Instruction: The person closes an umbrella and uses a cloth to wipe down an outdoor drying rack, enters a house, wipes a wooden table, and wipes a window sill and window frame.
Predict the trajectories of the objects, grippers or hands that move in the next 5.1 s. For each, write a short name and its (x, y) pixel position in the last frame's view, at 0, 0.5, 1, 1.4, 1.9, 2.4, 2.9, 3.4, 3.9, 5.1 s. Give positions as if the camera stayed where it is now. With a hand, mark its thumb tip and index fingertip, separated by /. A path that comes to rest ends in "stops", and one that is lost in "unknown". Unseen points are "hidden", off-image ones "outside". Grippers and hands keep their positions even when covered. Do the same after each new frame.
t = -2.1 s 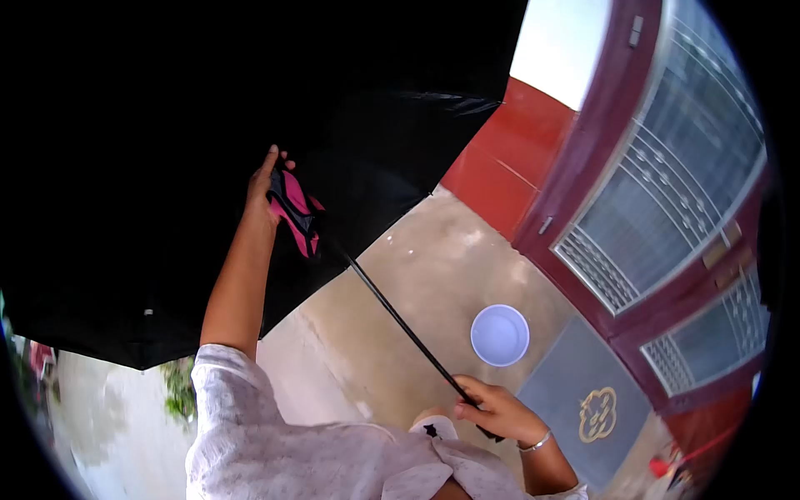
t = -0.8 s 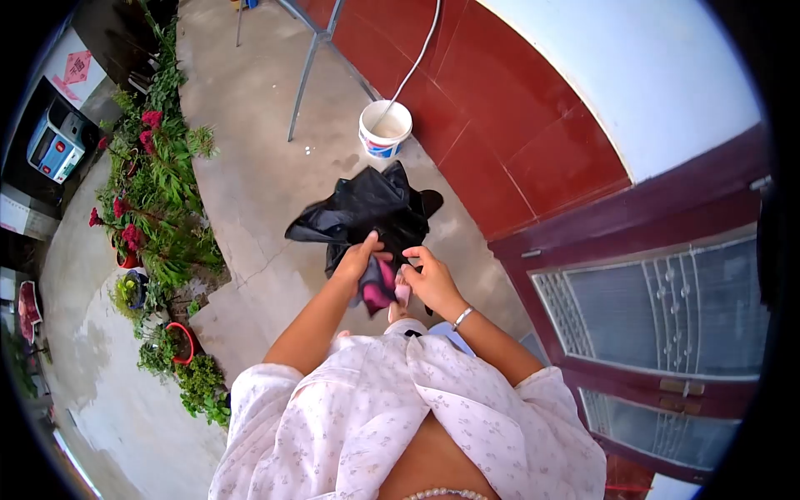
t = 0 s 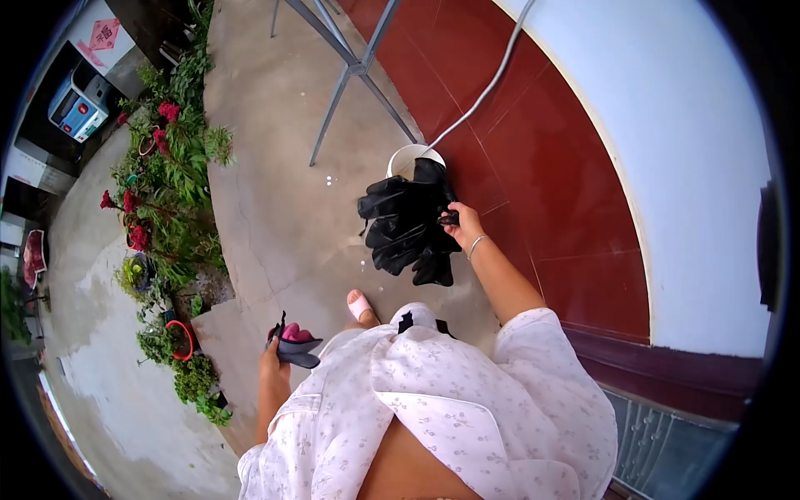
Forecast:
black umbrella: (408, 225) (405, 182) (410, 169) (410, 169) (410, 169) (410, 169) (410, 169) (410, 169) (410, 169) hidden
pink and grey cloth: (295, 343) (285, 307) (292, 219) (236, 160) (165, 4) outside outside outside outside outside
left hand: (276, 335)/(284, 332) (262, 310)/(265, 308) (266, 226)/(268, 223) (216, 164)/(219, 159) (149, 21)/(143, 13) outside outside outside outside outside
right hand: (450, 203)/(449, 207) (437, 144)/(434, 153) (372, 163)/(372, 168) (233, 152)/(231, 149) (180, 3)/outside outside outside outside outside outside

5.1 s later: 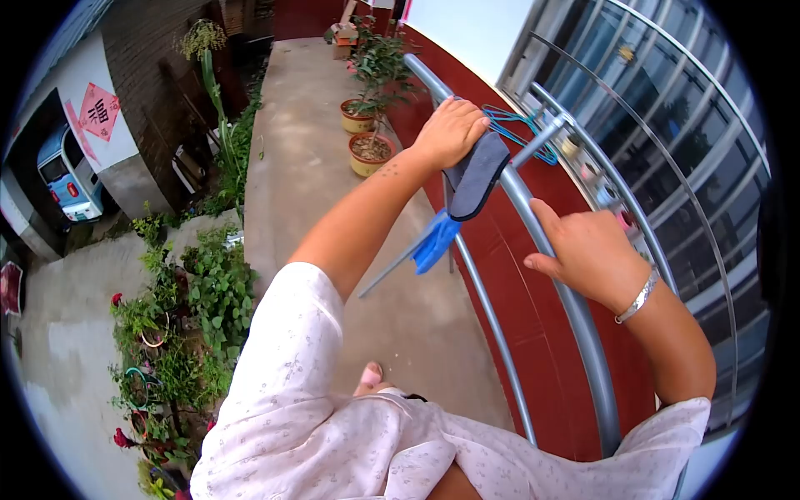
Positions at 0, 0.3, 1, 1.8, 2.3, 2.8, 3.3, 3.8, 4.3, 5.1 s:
pink and grey cloth: (476, 169) (441, 118) (366, 87) (297, 59) (291, 45) (302, 33) (311, 23) (320, 20) (320, 11) (316, 4)
left hand: (486, 124)/(483, 123) (453, 77)/(446, 87) (363, 47)/(362, 63) (301, 52)/(299, 54) (286, 31)/(287, 35) (295, 35)/(296, 37) (310, 14)/(311, 16) (328, 17)/(329, 18) (322, 8)/(323, 12) (316, 21)/(314, 22)
right hand: (535, 262)/(558, 229) (487, 150)/(508, 136) (364, 44)/(374, 41) (306, 62)/(301, 60) (294, 46)/(288, 51) (309, 27)/(308, 28) (313, 25)/(309, 30) (298, 34)/(298, 37) (313, 28)/(312, 31) (313, 5)/(311, 6)

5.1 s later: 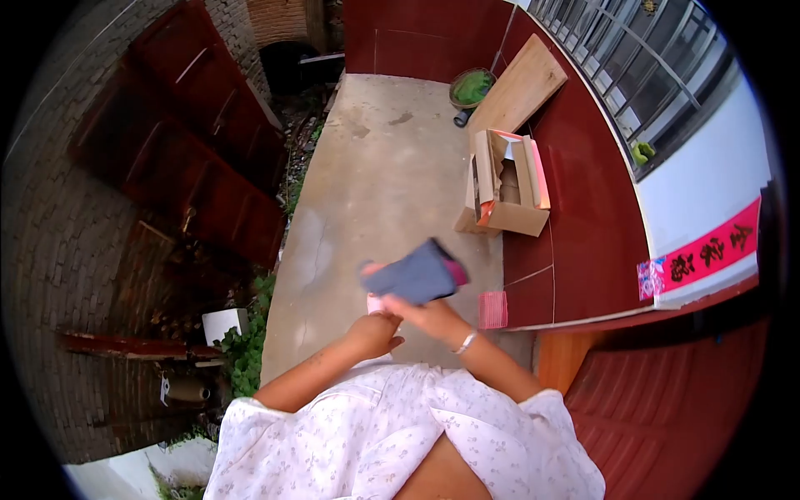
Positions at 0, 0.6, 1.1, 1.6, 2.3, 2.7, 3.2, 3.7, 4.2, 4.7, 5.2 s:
pink and grey cloth: (416, 276) (440, 133) (461, 71) (457, 56) (462, 38) (469, 25) (462, 15) outside outside (443, 4) (484, 17)
left hand: (398, 342)/(395, 319) (424, 177)/(424, 178) (453, 80)/(448, 79) (446, 57)/(445, 60) (452, 37)/(447, 39) (460, 25)/(456, 27) (458, 17)/(455, 19) (432, 0)/(431, 1) outside (432, 3)/(434, 6) (478, 17)/(483, 18)
right hand: (384, 305)/(372, 276) (423, 144)/(424, 140) (453, 71)/(450, 75) (451, 58)/(450, 58) (460, 41)/(461, 42) (468, 27)/(467, 28) (461, 16)/(459, 16) (435, 2)/(436, 6) (431, 2)/(431, 4) (444, 4)/(445, 5) (488, 15)/(486, 20)

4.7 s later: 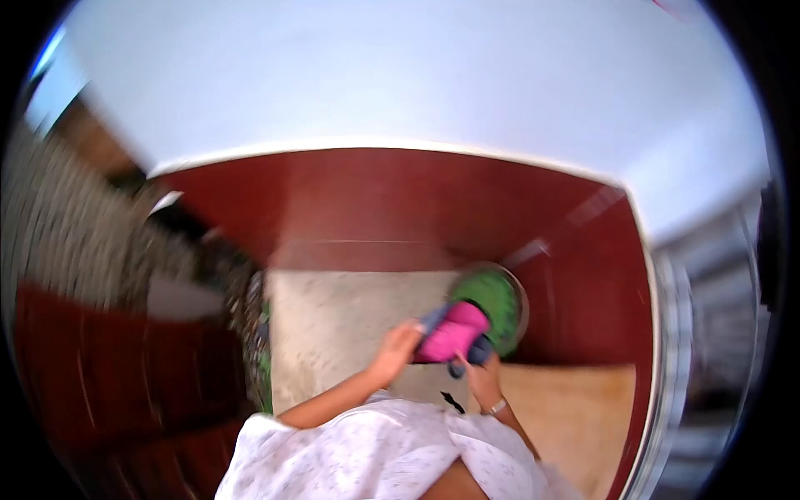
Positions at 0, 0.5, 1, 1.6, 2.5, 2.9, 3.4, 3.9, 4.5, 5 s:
pink and grey cloth: (452, 334) (545, 461) (586, 487) (566, 471) hidden hidden hidden hidden outside outside
left hand: (419, 331)/(423, 337) (532, 461)/(544, 442) (600, 482)/(606, 470) (563, 468)/(566, 472) unknown
right hand: (456, 355)/(459, 341) (554, 469)/(543, 474) outside outside outside outside outside unknown

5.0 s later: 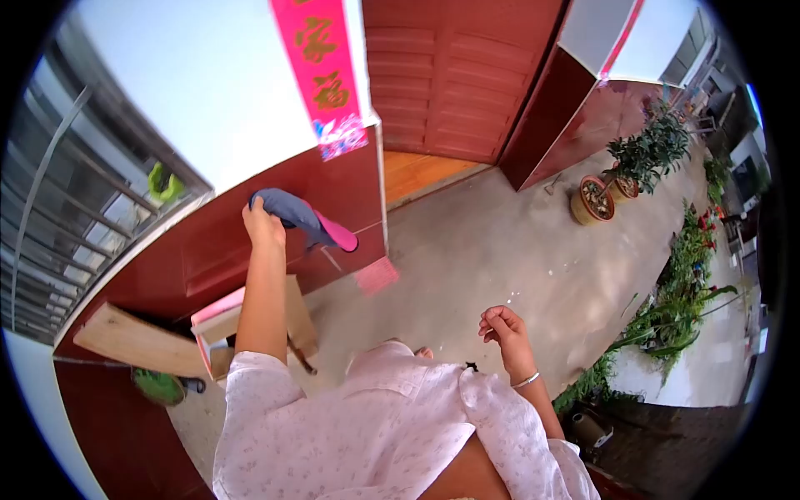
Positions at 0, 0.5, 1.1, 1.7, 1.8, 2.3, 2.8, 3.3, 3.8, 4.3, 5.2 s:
pink and grey cloth: (304, 220) (441, 184) (431, 130) (447, 73) (445, 69) (422, 51) (353, 31) (306, 34) (286, 40) (234, 97) (222, 105)
red panelled door: (450, 69) (450, 69) (450, 69) outside outside outside (367, 69) stops
left hand: (258, 196)/(261, 189) (414, 151)/(415, 150) (417, 119)/(420, 122) (437, 70)/(431, 73) (435, 64)/(431, 68) (407, 48)/(407, 51) (349, 29)/(345, 26) (290, 45)/(290, 43) (277, 50)/(276, 53) (241, 97)/(229, 100) (225, 102)/(215, 110)
right hand: (489, 313)/(483, 319) (503, 203)/(495, 212) (484, 52)/(476, 55) outside outside outside (355, 27)/(350, 32) (303, 21)/(302, 25) (272, 33)/(271, 35) (237, 97)/(226, 100) (221, 106)/(211, 114)

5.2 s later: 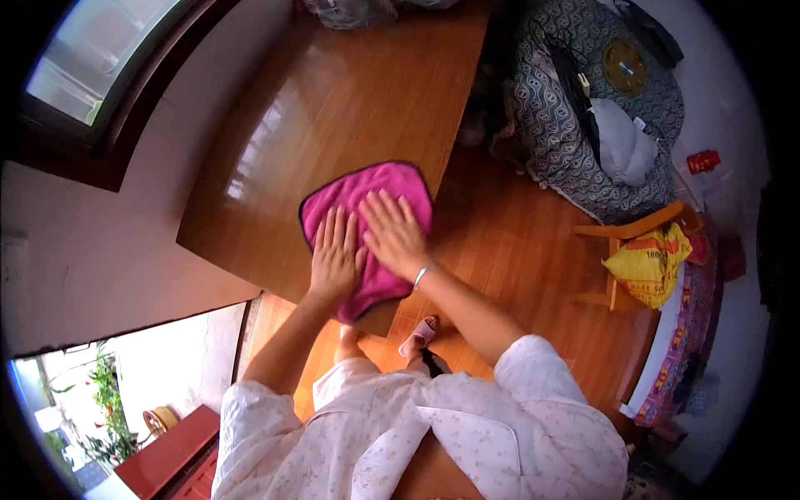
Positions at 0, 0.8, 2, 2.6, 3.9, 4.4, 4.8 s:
pink and grey cloth: (366, 237) (408, 150) (471, 11) (457, 28) (399, 134) (379, 138) (392, 152)
left hand: (364, 248)/(350, 215) (412, 155)/(391, 132) (485, 23)/(470, 10) (478, 44)/(456, 29) (414, 146)/(381, 140) (394, 155)/(356, 151) (396, 158)/(361, 161)
right hand: (365, 232)/(364, 201) (407, 146)/(398, 125) (476, 16)/(467, 9) (464, 35)/(449, 25) (405, 137)/(377, 131) (394, 146)/(365, 139) (392, 150)/(366, 151)

